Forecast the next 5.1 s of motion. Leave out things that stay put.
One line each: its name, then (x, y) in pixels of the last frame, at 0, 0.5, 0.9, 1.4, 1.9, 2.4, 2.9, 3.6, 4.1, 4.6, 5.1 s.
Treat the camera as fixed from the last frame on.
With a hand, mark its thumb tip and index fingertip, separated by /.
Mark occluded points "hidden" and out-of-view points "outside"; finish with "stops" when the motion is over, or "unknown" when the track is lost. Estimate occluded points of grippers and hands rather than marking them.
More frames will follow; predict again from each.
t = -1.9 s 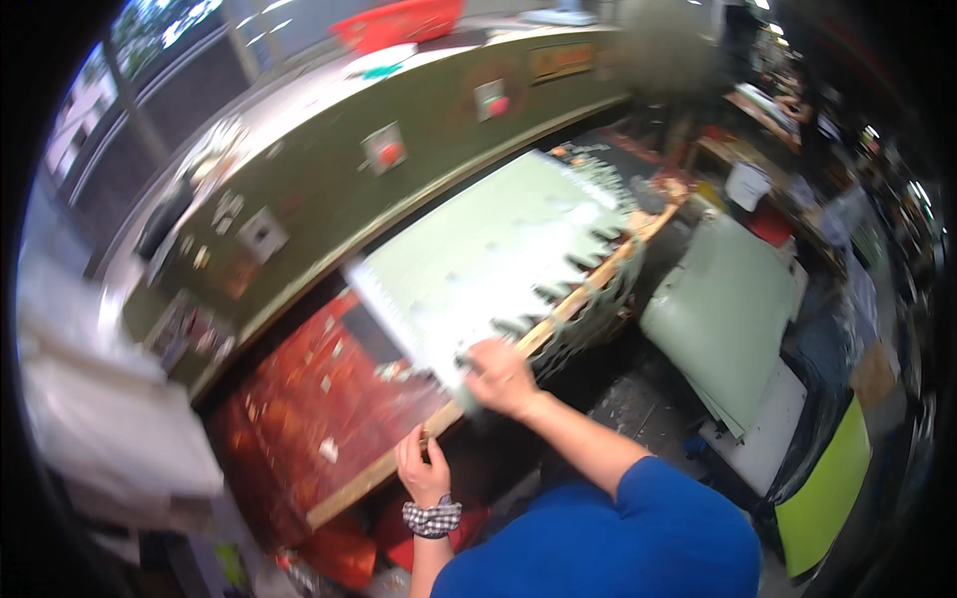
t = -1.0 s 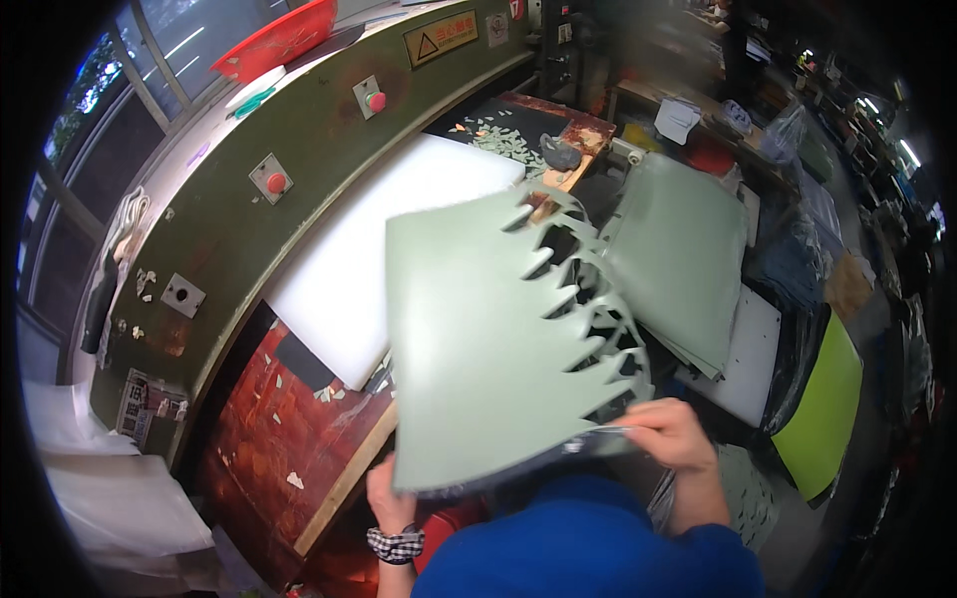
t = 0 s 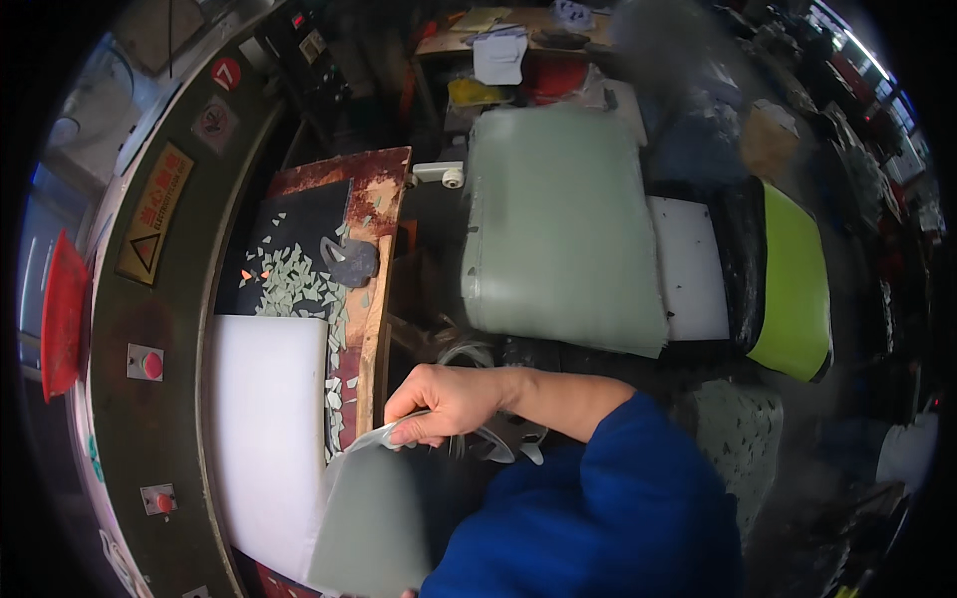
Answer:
pale green leather sheet: (386, 516) (192, 515) (289, 474) (292, 465) (275, 481) (276, 482) (269, 487) (269, 487) (260, 477) (268, 457) (273, 481)
white cutting board: (269, 441) (269, 441) (269, 441) (269, 441) (269, 441) (269, 441) (269, 441) (269, 441) (276, 460) (272, 446) (261, 472)
dark metal cutting die: (351, 262) (351, 262) (351, 262) (351, 262) (305, 363) (274, 461) (259, 538) (253, 545) stops
left hand: (385, 537)/(364, 517) (159, 570)/(122, 560) (346, 575)/(334, 588) (307, 555)/(300, 566) (301, 544)/(294, 550) (301, 542)/(294, 547) (309, 557)/(298, 560) (298, 558)/(283, 562) (301, 560)/(304, 564) (298, 554)/(309, 558) (320, 570)/(324, 571)
right hand: (395, 443)/(417, 447) (306, 399)/(316, 412) (369, 342)/(370, 346) (307, 303)/(305, 297) (357, 269)/(345, 232) (318, 249)/(322, 231) (287, 532)/(264, 510) (277, 514)/(242, 481) (171, 341)/(171, 286) (235, 384)/(215, 340) (266, 480)/(242, 466)

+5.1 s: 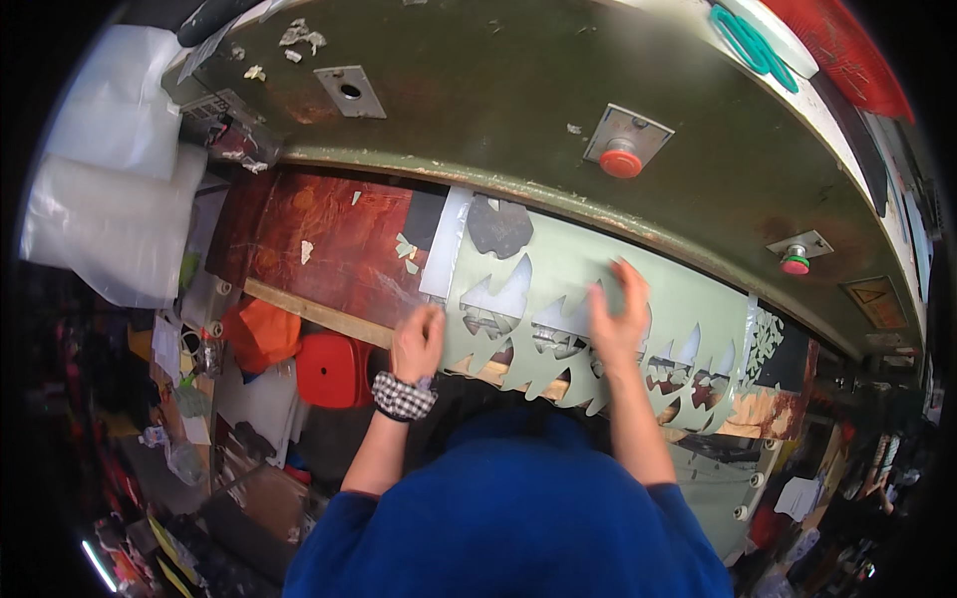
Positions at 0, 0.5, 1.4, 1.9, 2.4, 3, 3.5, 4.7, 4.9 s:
pale green leather sheet: (583, 292) (599, 312) (599, 312) (599, 280) (593, 266) (593, 253) (608, 208) (588, 220) (576, 214)
white cutting board: (595, 272) (599, 294) (599, 294) (601, 265) (594, 248) (594, 230) (607, 202) (590, 205) (578, 201)
dark metal cutting die: (499, 226) (511, 261) (553, 293) (571, 199) (571, 199) (571, 199) (579, 170) (626, 156) (626, 156)
left hand: (441, 311)/(437, 311) (461, 297)/(460, 284) (462, 281)/(456, 253) (434, 282)/(427, 283) (476, 260)/(465, 273) (448, 273)/(445, 273) (556, 200)/(552, 197) (451, 207)/(445, 218) (453, 189)/(446, 205)
right hand: (591, 292)/(617, 263) (503, 292)/(551, 241) (541, 324)/(599, 269) (772, 251)/(817, 274) (759, 281)/(784, 280) (637, 260)/(661, 230) (576, 227)/(618, 194) (754, 140)/(805, 164) (747, 145)/(802, 169)

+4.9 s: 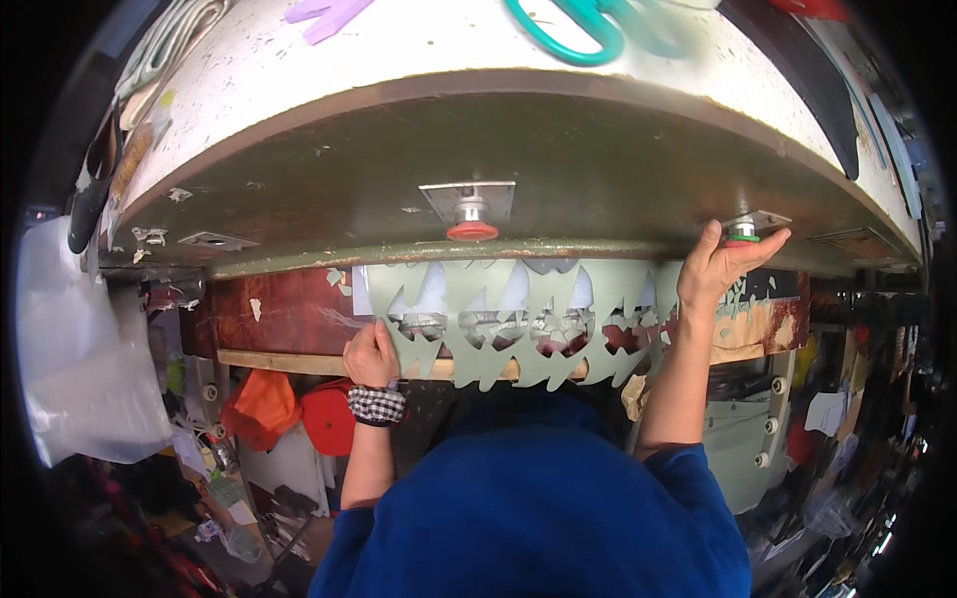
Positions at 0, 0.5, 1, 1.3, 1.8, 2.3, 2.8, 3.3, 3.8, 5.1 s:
pale green leather sheet: (516, 296) (528, 284) (533, 323) (530, 334) (530, 334) (530, 334) (517, 307) (521, 284) (520, 322) (543, 346)
white cutting board: (516, 281) (527, 266) (532, 300) (529, 326) (529, 326) (529, 326) (511, 291) (522, 264) (522, 301) (546, 332)
dark metal cutting die: (550, 265) (550, 265) (536, 324) (550, 360) (660, 372) (600, 336) (597, 273) (593, 293) (589, 313) (750, 390)
left hand: (379, 319)/(379, 333) (379, 333)/(379, 345) (364, 398)/(360, 391) (499, 378)/(494, 373) (501, 367)/(488, 353) (407, 384)/(404, 369) (366, 330)/(367, 338) (359, 324)/(361, 334) (343, 370)/(339, 366) (670, 434)/(683, 416)
right hand: (707, 218)/(782, 232) (619, 317)/(638, 294) (528, 353)/(571, 293) (544, 390)/(599, 324) (640, 407)/(694, 360) (584, 370)/(635, 309) (697, 223)/(783, 235) (693, 318)/(697, 314) (589, 346)/(635, 302) (759, 416)/(754, 379)

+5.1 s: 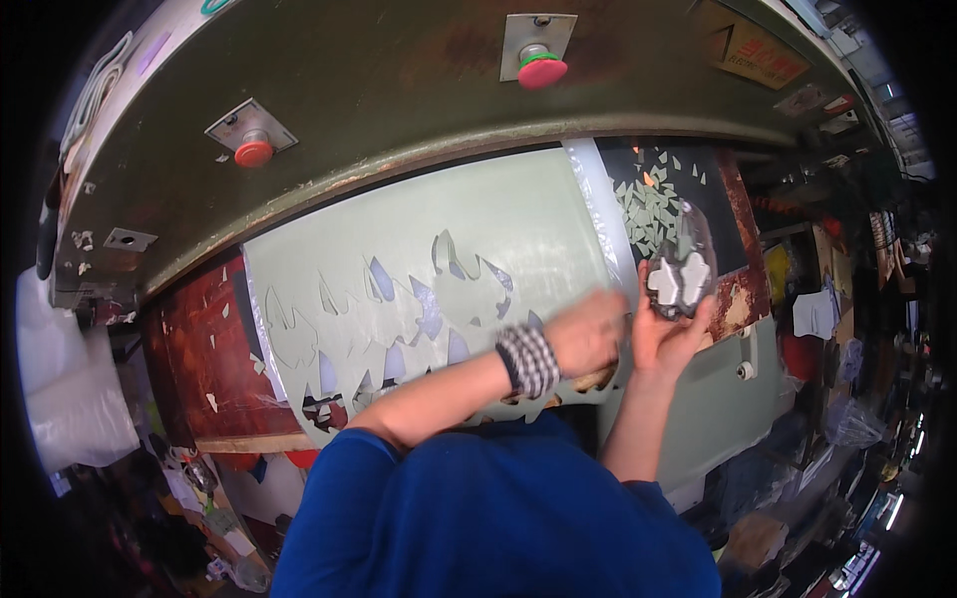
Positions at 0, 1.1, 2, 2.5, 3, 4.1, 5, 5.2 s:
pale green leather sheet: (434, 277) (424, 249) (425, 258) (421, 287) stops
white cutting board: (434, 262) (420, 236) (421, 235) (421, 256) stops
dark metal cutting die: (680, 265) hidden (525, 205) (595, 252) (686, 302) (682, 321) stops
pale green leather cutouts: hidden hidden hidden hidden (513, 331) (465, 325) (404, 372) (411, 393)
left hand: (608, 346)/(618, 323) (265, 289)/(273, 301) (261, 346)/(276, 355) (458, 298)/(457, 284) (491, 314)/(485, 317) (454, 317)/(450, 285) (386, 363)/(390, 325) (398, 386)/(399, 349)
right hand: (708, 297)/(692, 261) (522, 75)/(627, 57) (565, 244)/(599, 208) (595, 280)/(613, 236) (701, 325)/(695, 294) (463, 310)/(459, 281) (410, 346)/(403, 341) (419, 376)/(417, 375)

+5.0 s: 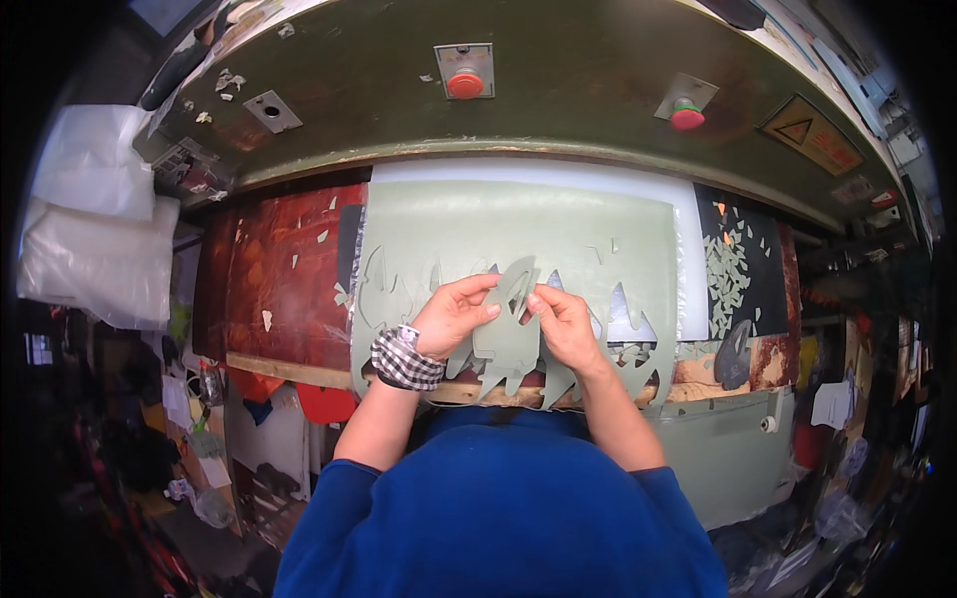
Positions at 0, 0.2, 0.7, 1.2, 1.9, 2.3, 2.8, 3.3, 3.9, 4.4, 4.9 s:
pale green leather cutouts: (508, 326) (504, 350) (498, 390) (481, 372) (470, 296) (284, 275) (291, 295) stops
pale green leather cutouts: hidden hidden hidden hidden hidden (439, 313) (439, 313) (439, 313) (441, 318) (378, 292) (360, 282)
left hand: (499, 311)/(511, 280) (497, 338)/(508, 305) (489, 377)/(498, 359) (462, 364)/(470, 345) (492, 329)/(496, 300) (306, 289)/(290, 271) (453, 340)/(436, 294) (448, 339)/(451, 323) (447, 336)/(449, 324) (360, 299)/(360, 284) (342, 282)/(351, 292)
right hand: (524, 303)/(516, 298) (518, 335)/(514, 336) (518, 386)/(516, 381) (557, 367)/(560, 354) (529, 352)/(531, 353) (503, 352)/(507, 345) (450, 277)/(449, 261) (450, 293)/(447, 272) (505, 237)/(499, 240) (510, 254)/(515, 240) (485, 271)/(495, 267)

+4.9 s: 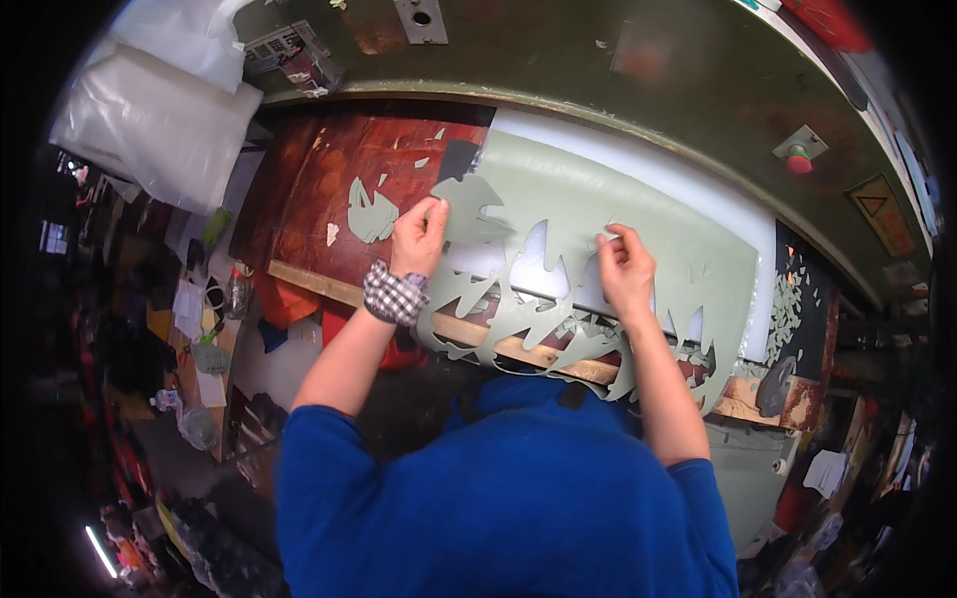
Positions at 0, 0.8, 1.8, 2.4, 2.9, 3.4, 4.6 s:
white cutting board: (613, 232) (613, 232) (613, 232) (613, 232) (613, 232) (613, 232) (621, 253)
dark metal cutting die: (775, 387) (775, 387) (775, 387) (777, 380) (767, 383) (774, 367) (546, 198)
pale green leather cutouts: (468, 212) (463, 243) (369, 211) stops
left hand: (445, 208)/(447, 223) (439, 238)/(455, 245) (364, 237)/(366, 220) (486, 234)/(486, 197) (632, 275)/(640, 241) (485, 230)/(477, 197) (485, 237)/(473, 203)
right hand: (593, 239)/(600, 239) (593, 287)/(568, 290) (661, 337)/(654, 352) (745, 382)/(770, 383) (748, 388)/(781, 386) (774, 381)/(777, 367) (616, 245)/(675, 198)

